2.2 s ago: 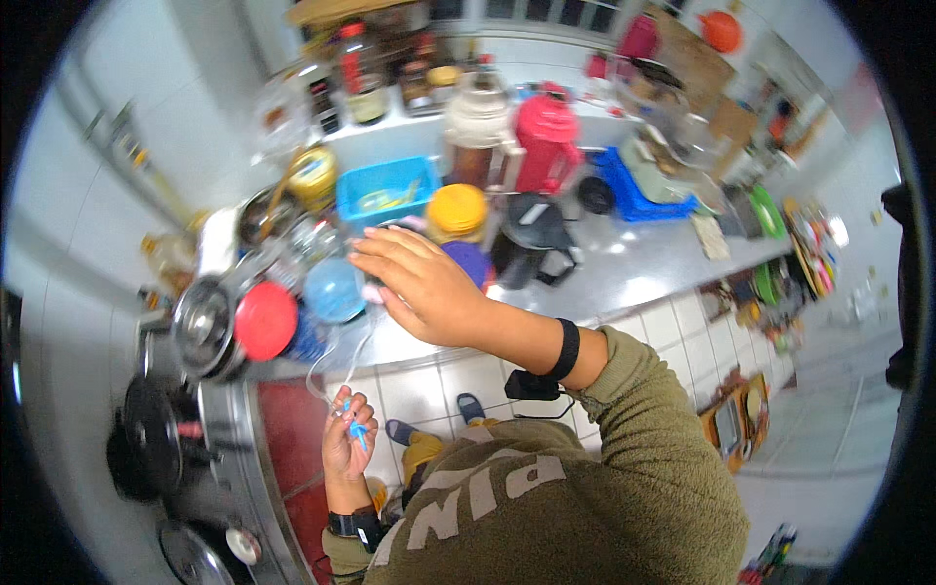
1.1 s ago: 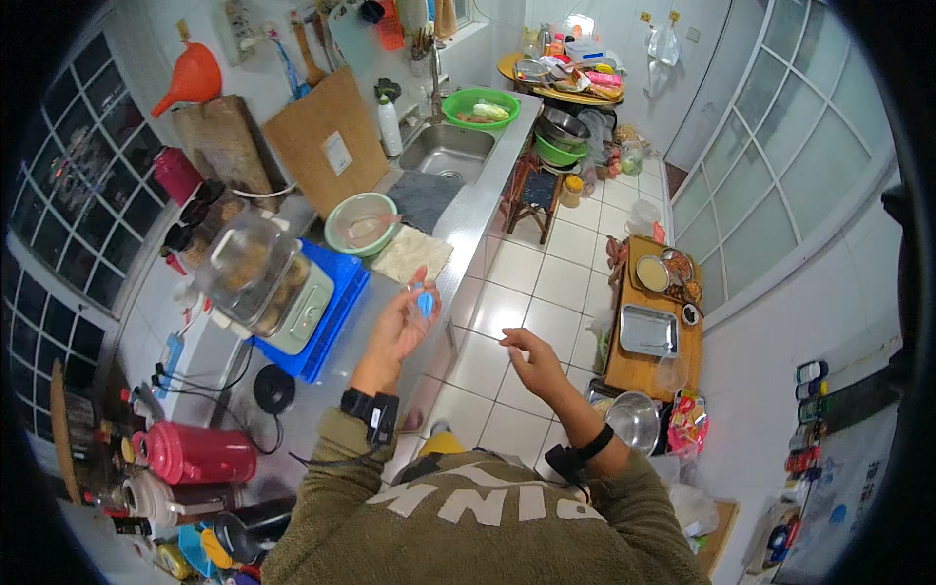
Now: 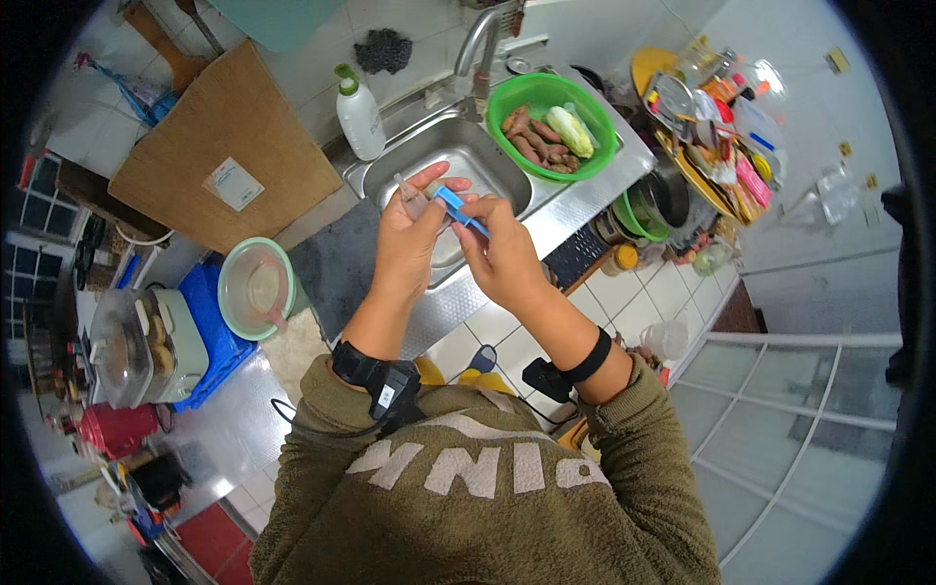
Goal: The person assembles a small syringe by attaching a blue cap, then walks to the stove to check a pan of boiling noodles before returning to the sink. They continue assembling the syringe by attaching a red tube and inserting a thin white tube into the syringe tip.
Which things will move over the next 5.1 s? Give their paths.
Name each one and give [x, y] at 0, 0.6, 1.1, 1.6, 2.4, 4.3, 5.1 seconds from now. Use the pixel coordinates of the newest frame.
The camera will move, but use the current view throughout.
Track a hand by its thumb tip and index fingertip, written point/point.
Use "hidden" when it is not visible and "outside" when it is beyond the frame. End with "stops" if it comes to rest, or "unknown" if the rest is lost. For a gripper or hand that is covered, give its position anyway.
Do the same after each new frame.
clear syringe barrel: [412, 199] [402, 137] [436, 123] [435, 118] [439, 117] [458, 101] [462, 89]
blue syringe plunger: [458, 208] [448, 133] [465, 100] [460, 104] [476, 105] [485, 83] [499, 78]
left hand: [446, 198]/[446, 167] [431, 123]/[436, 109] [415, 92]/[443, 89] [456, 101]/[444, 85] [466, 104]/[459, 88] [435, 94]/[439, 92] [443, 87]/[435, 76]
right hand: [460, 227]/[474, 208] [471, 122]/[458, 139] [481, 103]/[478, 100] [478, 100]/[475, 104] [492, 91]/[498, 115] [475, 90]/[467, 112] [483, 84]/[476, 103]

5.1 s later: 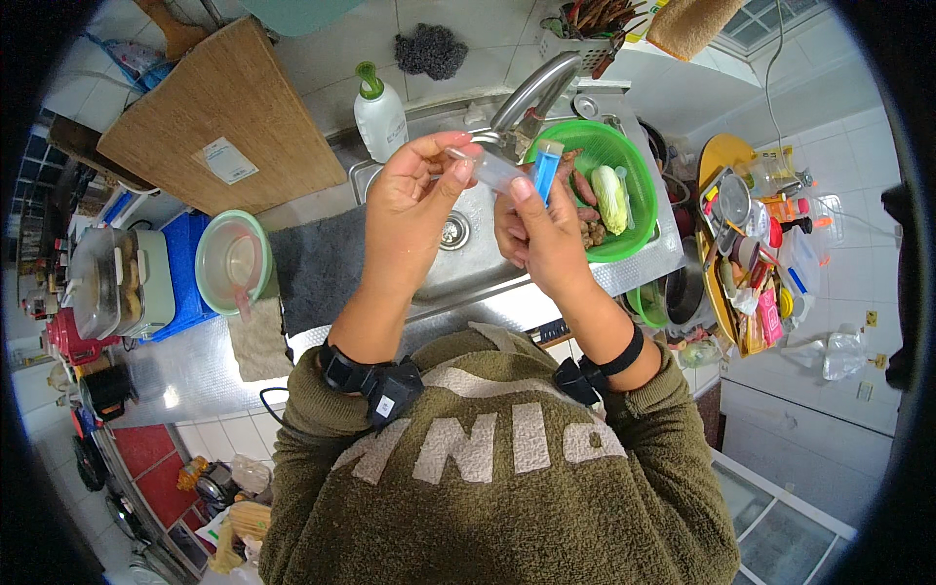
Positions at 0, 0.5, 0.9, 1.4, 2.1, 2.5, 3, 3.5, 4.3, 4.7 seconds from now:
clear syringe barrel: [493, 171] [495, 178] [486, 182] [489, 189] [479, 178] [469, 171] [476, 177] [451, 178] [487, 169] [469, 160]
blue syringe plunger: [546, 171] [539, 171] [531, 176] [530, 183] [521, 189] [515, 186] [521, 169] [498, 166] [543, 144] [544, 143]
left hand: [467, 163]/[465, 137] [480, 173]/[492, 144] [462, 173]/[505, 156] [462, 177]/[497, 159] [442, 148]/[477, 136] [439, 158]/[466, 137] [448, 149]/[483, 125] [413, 147]/[447, 149] [479, 177]/[486, 157] [453, 150]/[470, 136]
right hand: [521, 178]/[506, 190] [516, 183]/[493, 188] [514, 180]/[485, 187] [505, 184]/[484, 184] [475, 197]/[490, 163] [473, 198]/[492, 158] [482, 188]/[477, 164] [473, 189]/[467, 161] [498, 157]/[500, 159] [512, 153]/[507, 151]

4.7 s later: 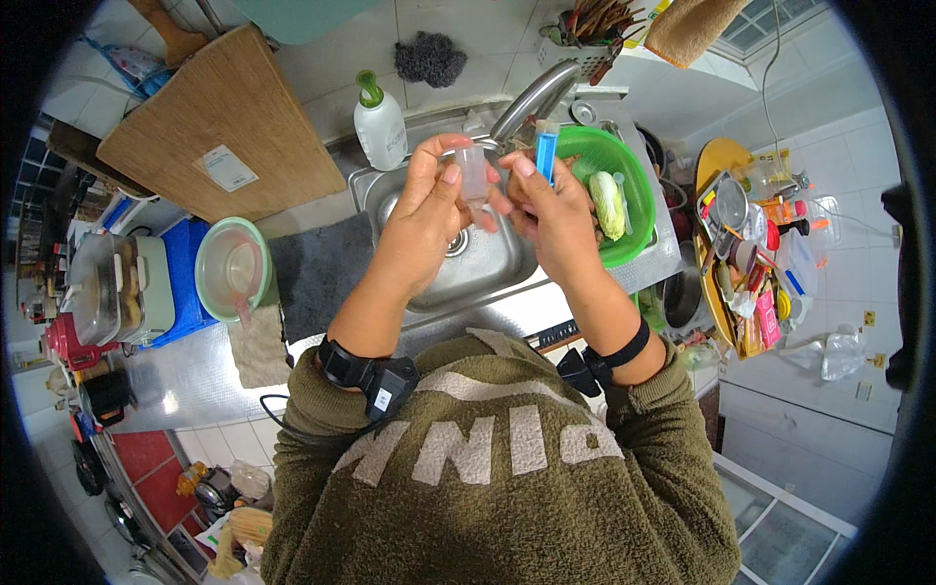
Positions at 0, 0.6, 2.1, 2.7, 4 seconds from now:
clear syringe barrel: [471, 171] [483, 172] [474, 184] [438, 221] [390, 246]
blue syringe plunger: [546, 154] [538, 167] [532, 138] [480, 193] [470, 153]
left hand: [455, 161]/[472, 146] [470, 177]/[480, 183] [466, 210]/[468, 187] [448, 225]/[446, 219] [390, 251]/[387, 227]
right hand: [513, 164]/[508, 161] [504, 184]/[497, 169] [511, 164]/[509, 169] [463, 207]/[462, 214] [461, 156]/[468, 158]

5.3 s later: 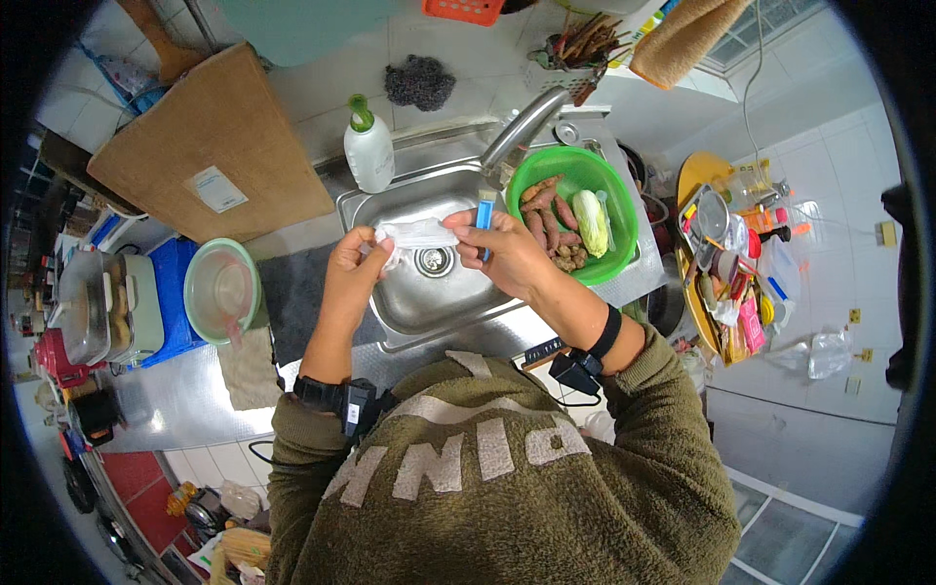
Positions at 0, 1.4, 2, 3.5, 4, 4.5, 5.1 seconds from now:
clear syringe barrel: [374, 246] [342, 249] [411, 248] [445, 177] [440, 176] [448, 177] [423, 242]
blue syringe plunger: [484, 216] [546, 190] [489, 228] [491, 184] [499, 175] [510, 179] [512, 222]
thin white wipe: [417, 235] [454, 230] [452, 236] [460, 185] [468, 183] [476, 182] [456, 226]
left hand: [391, 244]/[385, 246] [363, 242]/[366, 229] [436, 251]/[431, 237] [463, 180]/[456, 176] [466, 173]/[460, 163] [471, 172]/[462, 169] [430, 220]/[426, 219]
right hand: [462, 230]/[448, 225] [527, 193]/[522, 189] [474, 228]/[472, 241] [477, 183]/[473, 182] [482, 176]/[480, 175] [483, 179]/[483, 181] [487, 227]/[492, 242]

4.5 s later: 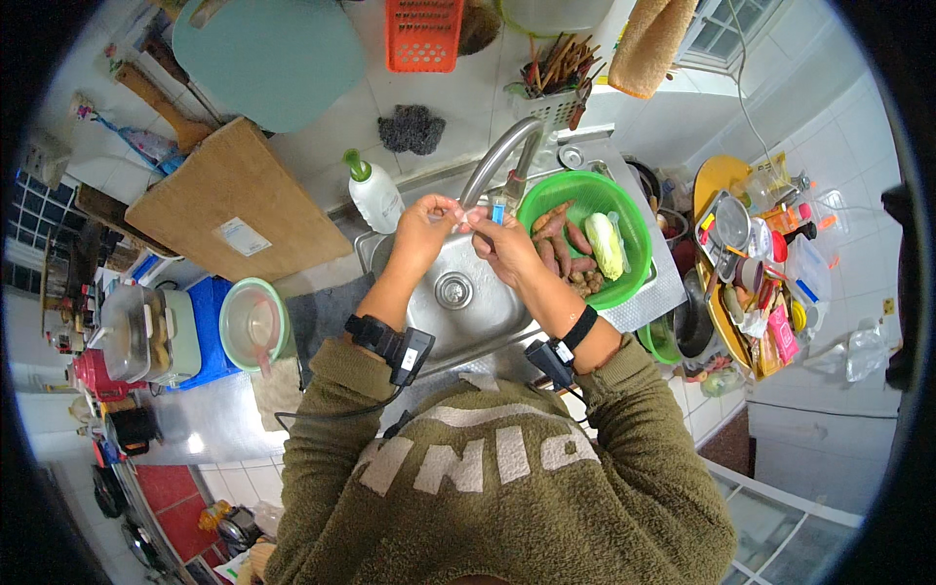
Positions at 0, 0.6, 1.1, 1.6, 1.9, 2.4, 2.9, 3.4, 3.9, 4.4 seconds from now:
clear syringe barrel: [442, 216] [419, 279] [421, 280] [398, 296] [410, 303] [410, 292] [410, 280] [409, 268] [382, 265] [367, 253]
blue syringe plunger: [497, 214] [496, 256] [477, 278] [477, 293] [444, 299] [451, 309] [438, 284] [454, 265] [419, 279] [413, 261]
thin white wipe: [467, 219] [446, 264] [437, 265] [452, 283] [423, 313] [434, 329] [421, 300] [441, 271] [406, 267] [393, 256]
left hand: [462, 211]/[455, 208] [423, 259]/[421, 258] [417, 261]/[428, 261] [397, 309]/[407, 253] [419, 319]/[410, 248] [443, 326]/[431, 238] [441, 308]/[416, 208] [392, 287]/[396, 245] [336, 242]/[383, 250] [319, 230]/[355, 235]
right hand: [471, 216]/[473, 218] [472, 262]/[480, 276] [461, 288]/[465, 259] [462, 303]/[460, 262] [447, 317]/[435, 274] [443, 328]/[433, 295] [427, 302]/[434, 280] [453, 248]/[448, 261] [414, 290]/[415, 261] [415, 274]/[425, 257]

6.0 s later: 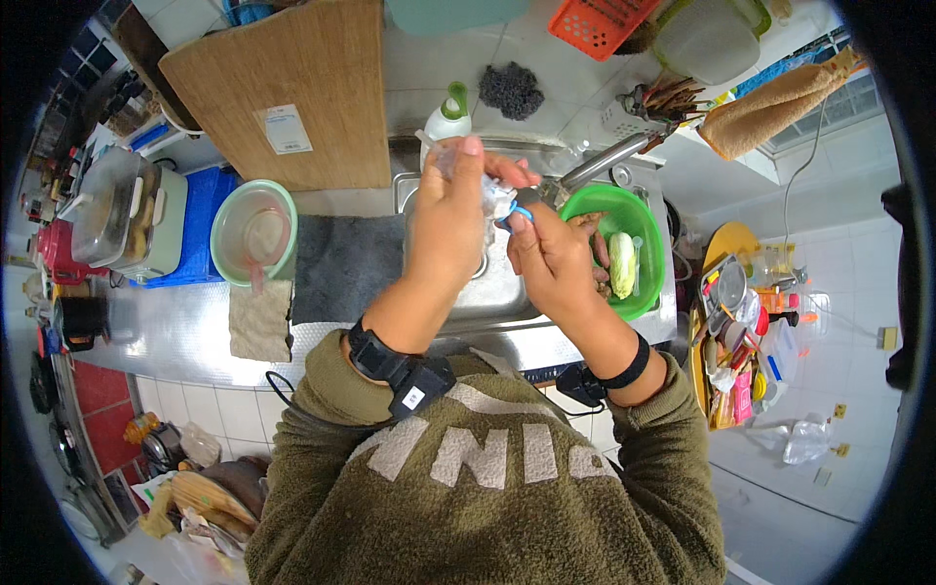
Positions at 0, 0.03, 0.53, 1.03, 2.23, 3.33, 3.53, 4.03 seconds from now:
clear syringe barrel: [456, 165] [459, 165] [465, 169] [456, 164] [477, 218] [423, 250] [411, 261] [414, 281]
blue syringe plunger: [515, 211] [515, 211] [510, 219] [490, 205] [535, 217] [557, 279] [562, 302] [568, 312]
thin white wipe: [497, 197] [499, 196] hidden hidden [520, 205] [449, 248] [434, 266] [437, 287]
left hand: [463, 135]/[481, 151] [472, 138]/[490, 155] [503, 154]/[508, 168] [481, 149]/[506, 155] [491, 198]/[502, 194] [438, 238]/[443, 230] [425, 257]/[430, 251] [426, 281]/[431, 273]
right hand: [506, 223]/[517, 233] [509, 219]/[515, 235] [522, 206]/[511, 238] [493, 201]/[494, 220] [549, 228]/[525, 236] [562, 294]/[557, 303] [568, 313]/[567, 316] [582, 316]/[588, 314]

